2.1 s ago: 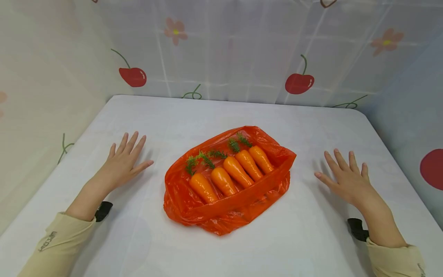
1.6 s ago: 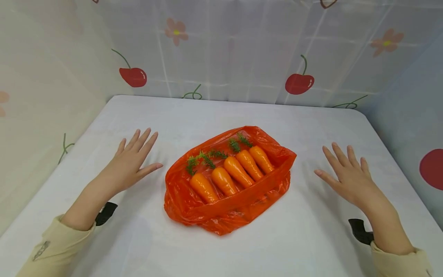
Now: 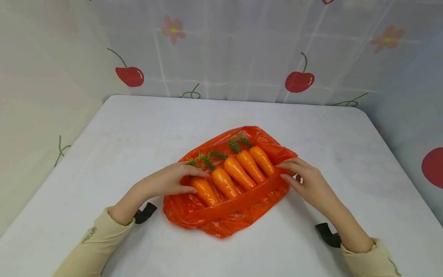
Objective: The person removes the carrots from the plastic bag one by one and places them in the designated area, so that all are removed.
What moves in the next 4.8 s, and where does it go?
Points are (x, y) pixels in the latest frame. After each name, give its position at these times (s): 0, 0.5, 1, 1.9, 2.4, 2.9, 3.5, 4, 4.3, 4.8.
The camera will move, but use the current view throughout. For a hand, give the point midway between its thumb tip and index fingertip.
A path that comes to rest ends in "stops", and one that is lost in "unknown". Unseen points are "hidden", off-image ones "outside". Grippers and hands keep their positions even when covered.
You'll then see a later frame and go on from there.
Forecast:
orange carrot with green top: (206, 192) (207, 190) (208, 189) (210, 183) (201, 156) (171, 138) (172, 148) (172, 152) stops
left hand: (205, 186) (205, 187) (205, 186) (202, 180) (186, 157) (160, 146) (161, 154) (162, 159) stops
right hand: (282, 173) (286, 178) stops

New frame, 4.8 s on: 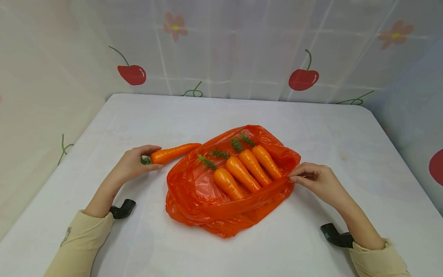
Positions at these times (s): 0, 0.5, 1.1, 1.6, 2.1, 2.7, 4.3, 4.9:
left hand: (163, 158) (162, 156) (167, 150) (208, 159) (223, 175) (223, 180) (223, 183) (220, 177)

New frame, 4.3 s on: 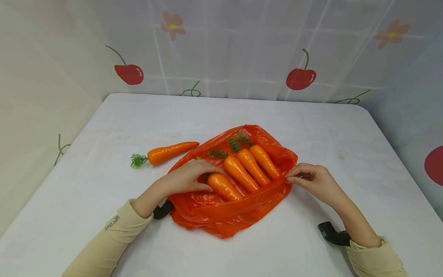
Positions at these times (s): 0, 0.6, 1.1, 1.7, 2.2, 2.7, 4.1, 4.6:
orange carrot with green top: (225, 188) (227, 182) (226, 172) (207, 151) (178, 129) (168, 130) (168, 140) (170, 141)
left hand: (221, 183) (218, 177) (211, 167) (191, 148) (165, 133) (156, 135) (155, 143) (154, 142)

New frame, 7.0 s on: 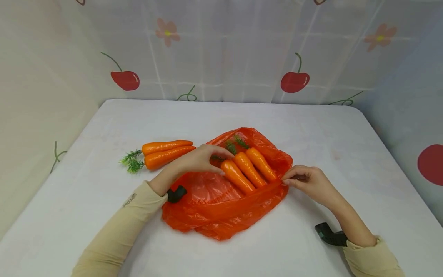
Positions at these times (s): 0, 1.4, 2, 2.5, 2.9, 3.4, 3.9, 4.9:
orange carrot with green top: (237, 177) (239, 177) (241, 179) (241, 180) (241, 181) (239, 179) (237, 176) (233, 156)
left hand: (232, 166) (231, 170) (232, 172) (232, 174) (232, 177) (230, 174) (226, 170) (213, 153)

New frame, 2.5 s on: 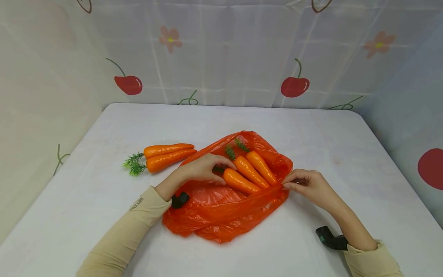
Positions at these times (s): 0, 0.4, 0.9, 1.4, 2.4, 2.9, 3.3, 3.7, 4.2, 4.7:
orange carrot with green top: (242, 182) (241, 184) (240, 182) (238, 178) (234, 158) (211, 142) (184, 132) (169, 130) (164, 132) (165, 136)
left hand: (233, 177) (233, 179) (231, 177) (226, 173) (214, 156) (193, 144) (169, 135) (155, 132) (151, 134) (152, 138)

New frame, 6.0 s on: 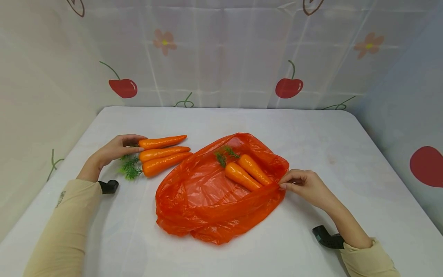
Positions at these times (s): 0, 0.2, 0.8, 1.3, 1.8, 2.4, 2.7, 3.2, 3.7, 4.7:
left hand: (146, 145) (146, 144) (144, 140) (180, 136) (223, 158) (233, 167) (234, 168) (233, 173) stops

